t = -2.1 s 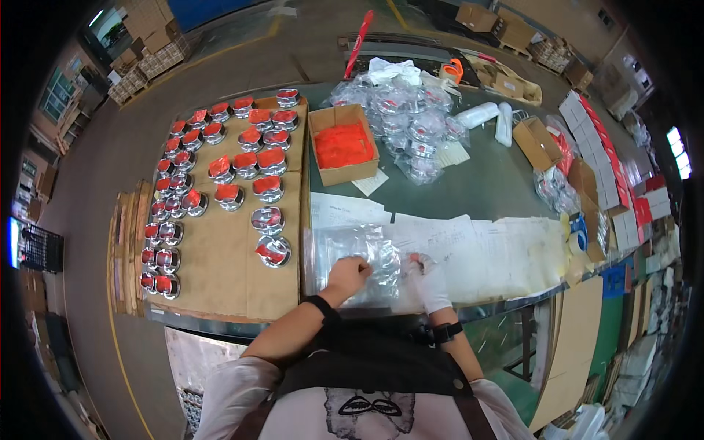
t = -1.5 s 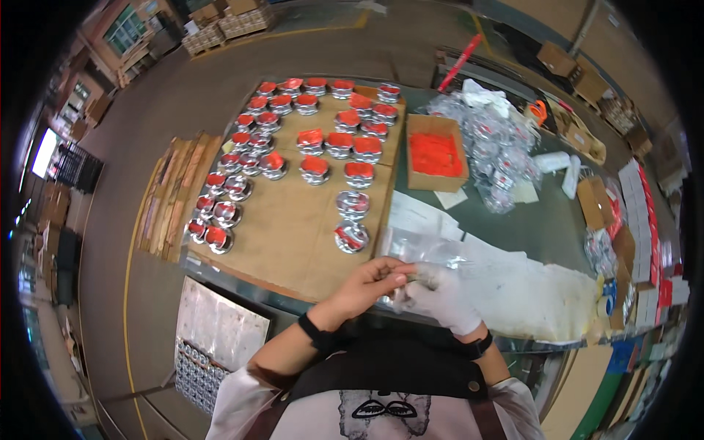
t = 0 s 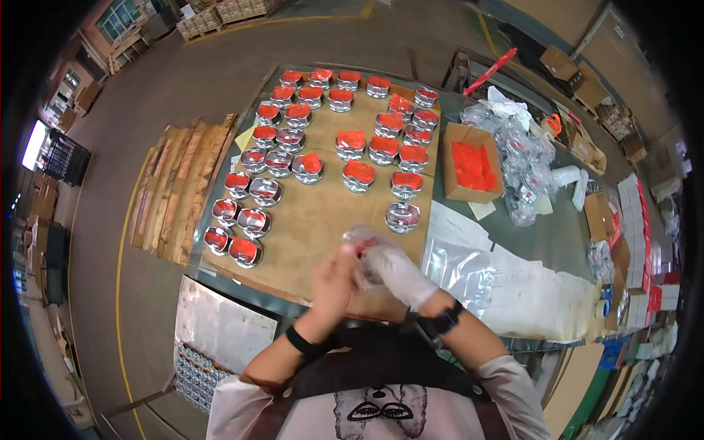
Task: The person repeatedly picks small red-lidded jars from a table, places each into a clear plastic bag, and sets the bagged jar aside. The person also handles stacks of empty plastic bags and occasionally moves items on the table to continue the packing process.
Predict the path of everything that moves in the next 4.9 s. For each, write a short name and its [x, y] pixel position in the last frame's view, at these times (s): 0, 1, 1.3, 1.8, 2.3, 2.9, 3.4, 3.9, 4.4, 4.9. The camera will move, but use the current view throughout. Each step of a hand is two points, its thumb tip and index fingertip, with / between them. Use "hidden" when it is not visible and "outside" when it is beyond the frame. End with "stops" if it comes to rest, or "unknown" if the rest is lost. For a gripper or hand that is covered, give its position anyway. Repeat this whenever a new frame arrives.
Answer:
red-topped metal jar: [363, 249] [399, 279] [554, 297] hidden hidden hidden hidden hidden hidden hidden
red-topped metal jar: [403, 217] [403, 217] [403, 217] [403, 217] [403, 217] [361, 246] [335, 245] [343, 250] [481, 271] [553, 307]
clear plastic bag: [363, 251] [387, 274] [551, 296] hidden hidden hidden hidden hidden hidden hidden
clear plastic bag: hidden hidden [465, 283] [473, 290] [343, 259] [346, 247] [336, 240] [345, 245] [480, 268] [553, 307]
left hand: [358, 260]/[369, 253] [317, 247]/[321, 238] [454, 295]/[447, 290] [470, 298]/[469, 293] [291, 270]/[295, 269] [354, 242]/[361, 247] [310, 235]/[328, 237] [334, 265]/[334, 258] [415, 277]/[415, 264] [469, 293]/[467, 291]
right hand: [364, 260]/[362, 253] [407, 276]/[405, 261] [557, 296]/[555, 297] [489, 293]/[488, 287] [407, 245]/[408, 242] [361, 260]/[370, 242] [334, 270]/[338, 254] [359, 270]/[352, 259] [472, 284]/[471, 269] [500, 297]/[502, 290]

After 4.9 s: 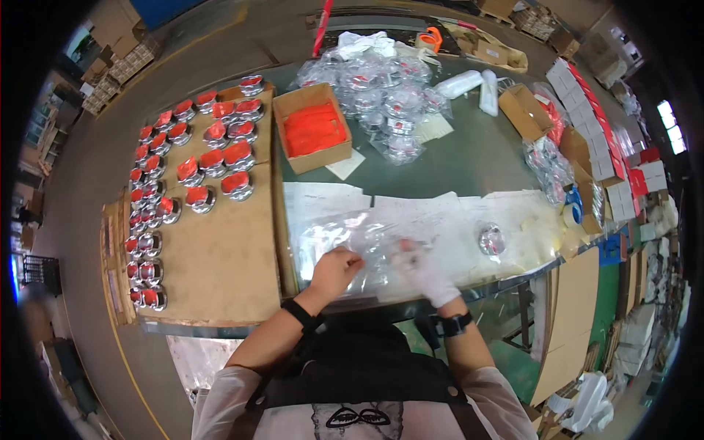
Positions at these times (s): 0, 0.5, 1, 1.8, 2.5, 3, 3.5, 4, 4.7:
red-topped metal jar: [236, 185] [236, 185] [236, 185] [223, 201] [196, 262] [196, 266] [223, 267] [458, 234] [463, 236]
clear plastic bag: [363, 251] [242, 262] [234, 280] [218, 259] [192, 259] [198, 262] [224, 267] [456, 234] [463, 236]
clear plastic bag: hidden hidden hidden hidden hidden hidden hidden [355, 252] [142, 280]
left hand: [362, 263]/[360, 260] [222, 263]/[240, 259] [219, 270]/[227, 272] [216, 258]/[218, 257] [192, 286]/[200, 279] [207, 281]/[204, 277] [199, 269]/[205, 257] [365, 255]/[357, 255] [133, 297]/[139, 294]
right hand: [400, 256]/[403, 246] [230, 274]/[229, 270] [226, 259]/[229, 259] [230, 209]/[238, 200] [202, 259]/[202, 262] [200, 274]/[195, 265] [234, 270]/[229, 261] [428, 245]/[434, 239] [194, 213]/[200, 208]

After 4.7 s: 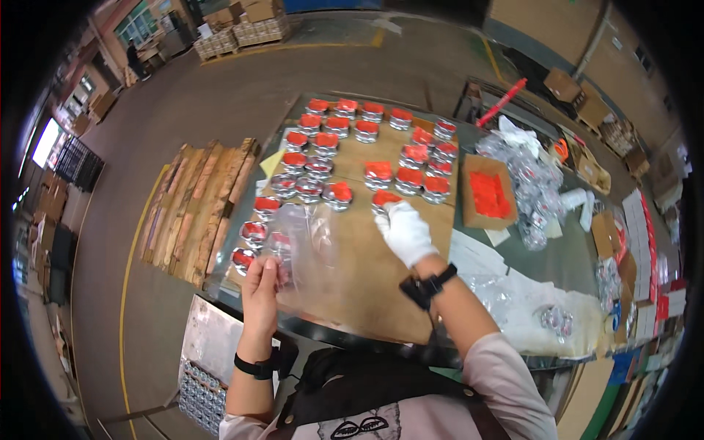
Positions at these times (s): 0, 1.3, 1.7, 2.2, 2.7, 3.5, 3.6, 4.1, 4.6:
red-topped metal jar: [385, 203] [374, 268] [368, 262] [526, 324] [541, 334] stops
red-topped metal jar: [338, 196] [338, 196] [338, 196] [338, 196] [338, 196] [353, 202] [367, 211] [360, 268] [357, 267]
clear plastic bag: [303, 251] [372, 264] [366, 261] [527, 322] [541, 334] stops
clear plastic bag: hidden hidden hidden [488, 306] [483, 315] [317, 244] [342, 262] [357, 265] [356, 263]
left hand: [271, 262]/[279, 262] [365, 283]/[364, 271] [358, 283]/[358, 268] [481, 313]/[474, 310] [488, 303]/[486, 299] [329, 261]/[330, 256] [350, 268]/[352, 268] [375, 301]/[383, 288] [350, 278]/[349, 274]
right hand: [383, 215]/[389, 214] [380, 279]/[386, 266] [368, 271]/[366, 266] [522, 324]/[528, 320] [503, 310]/[501, 311] [357, 206]/[360, 205] [368, 220]/[365, 217] [356, 268]/[360, 262] [364, 275]/[366, 262]

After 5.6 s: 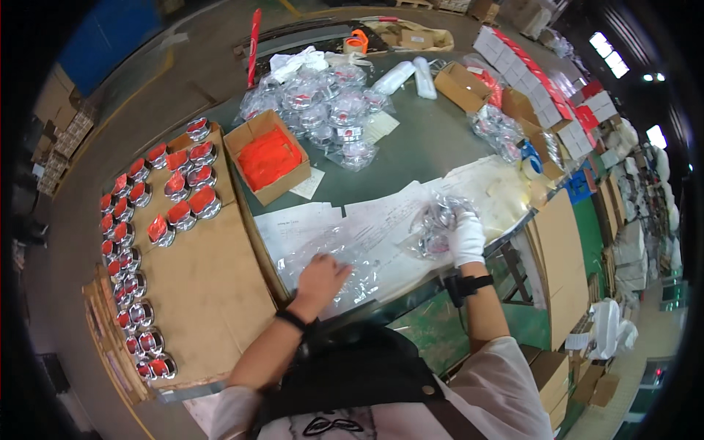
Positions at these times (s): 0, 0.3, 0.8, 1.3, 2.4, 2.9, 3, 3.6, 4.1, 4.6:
red-topped metal jar: [162, 367] [162, 367] [162, 367] [172, 360] [194, 336] [188, 330] [188, 337] [428, 245] [458, 207] hidden
clear plastic bag: [330, 269] [343, 267] [178, 373] [144, 373] [196, 332] [190, 329] [190, 336] [425, 246] [456, 207] hidden
left hand: [343, 267]/[333, 270] [343, 270]/[338, 269] [170, 392]/[172, 382] [165, 390]/[155, 380] [205, 347]/[198, 337] [200, 346]/[192, 338] [186, 349]/[177, 334] [404, 274]/[423, 224] [453, 226]/[458, 178] [485, 189]/[470, 147]
right hand: [452, 220]/[454, 207] [377, 256]/[378, 244] [178, 360]/[185, 361] [176, 362]/[182, 358] [199, 342]/[197, 325] [194, 337]/[191, 332] [198, 339]/[200, 332] [460, 249]/[461, 240] [470, 215]/[474, 189] [492, 123]/[495, 113]

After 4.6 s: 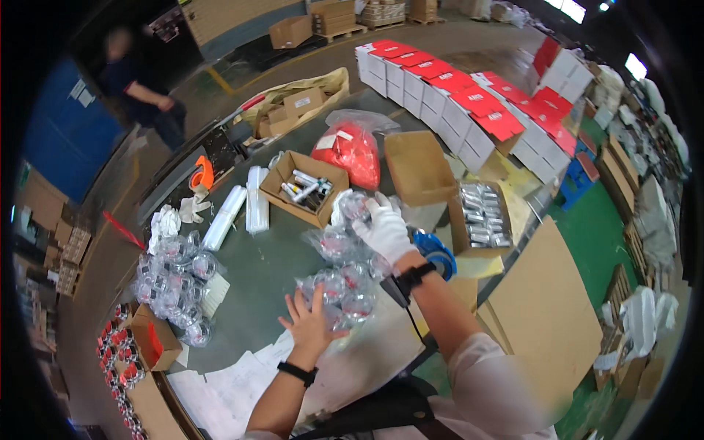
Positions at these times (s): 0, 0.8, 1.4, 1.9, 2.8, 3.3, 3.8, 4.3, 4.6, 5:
bundle of empty plastic bags: [224, 218] [224, 218] [224, 218] [237, 213] [290, 305] [246, 383] [259, 400] outside outside [214, 434]
bunch of bagged jars: [352, 229] [329, 288] [318, 289] [315, 297] stops
left hand: [350, 336]/[319, 287] [355, 370]/[324, 339] [325, 350]/[301, 329] [242, 238]/[223, 226] [317, 340]/[279, 316] [273, 396]/[250, 374] [279, 420]/[257, 387] outside/[216, 438] outside/[204, 438] outside/[212, 439]
right hand: [354, 230]/[364, 205] [317, 300]/[318, 274] [356, 285]/[350, 262] [370, 264]/[362, 253] [269, 222]/[268, 214] [249, 124]/[236, 133] [270, 408]/[266, 404] outside/[220, 434] outside/[209, 439] [231, 432]/[221, 417]

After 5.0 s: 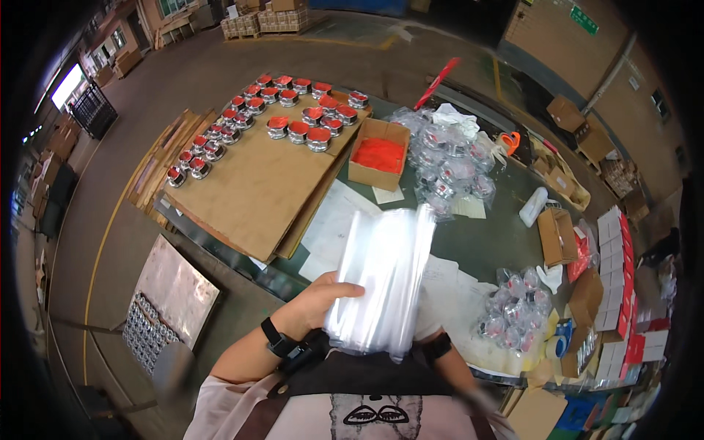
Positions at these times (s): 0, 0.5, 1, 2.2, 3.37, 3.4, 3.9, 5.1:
bundle of empty plastic bags: [382, 280] [325, 238] [345, 240] [345, 250] [347, 262] [347, 264] [342, 269] [317, 245]
left hand: [360, 292]/[370, 280] [340, 266]/[326, 245] [338, 261]/[338, 232] [352, 245]/[361, 222] [363, 242]/[372, 230] [364, 240]/[376, 227] [350, 224]/[350, 222] [327, 200]/[330, 206]
right hand: [395, 296]/[392, 274] [344, 242]/[324, 234] [342, 242]/[352, 216] [393, 284]/[390, 280] [382, 273]/[387, 260] [382, 270]/[385, 258] [376, 224]/[373, 219] [328, 179]/[322, 192]

